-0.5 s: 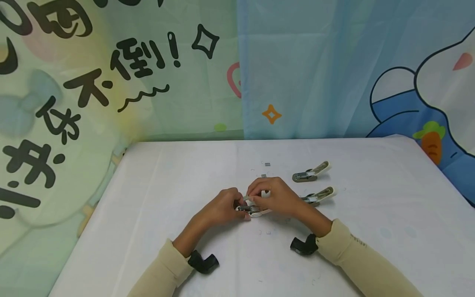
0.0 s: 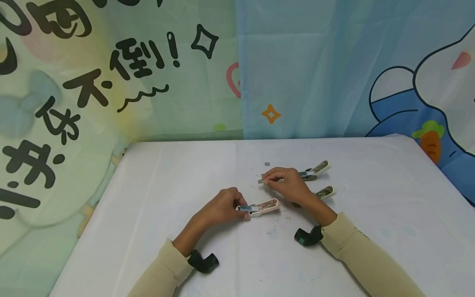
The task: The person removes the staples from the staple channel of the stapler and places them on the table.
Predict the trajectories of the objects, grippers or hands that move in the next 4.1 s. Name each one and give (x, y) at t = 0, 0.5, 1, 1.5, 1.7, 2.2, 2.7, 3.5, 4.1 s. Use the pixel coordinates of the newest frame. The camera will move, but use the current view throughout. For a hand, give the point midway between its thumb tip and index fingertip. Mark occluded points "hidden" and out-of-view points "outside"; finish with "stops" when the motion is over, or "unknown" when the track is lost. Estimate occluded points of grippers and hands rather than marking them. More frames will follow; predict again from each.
pink and white stapler: (258, 208) (257, 208) (257, 208) (257, 209) (257, 210) (259, 212) (264, 213) (294, 215) (314, 224)
left hand: (257, 210) (256, 210) (256, 210) (257, 209) (258, 210) (257, 210) (263, 212) (290, 214) (307, 224)
right hand: (273, 181) (273, 185) (275, 183) (273, 201) (279, 205) (280, 206) (288, 205) (319, 210) (336, 219)

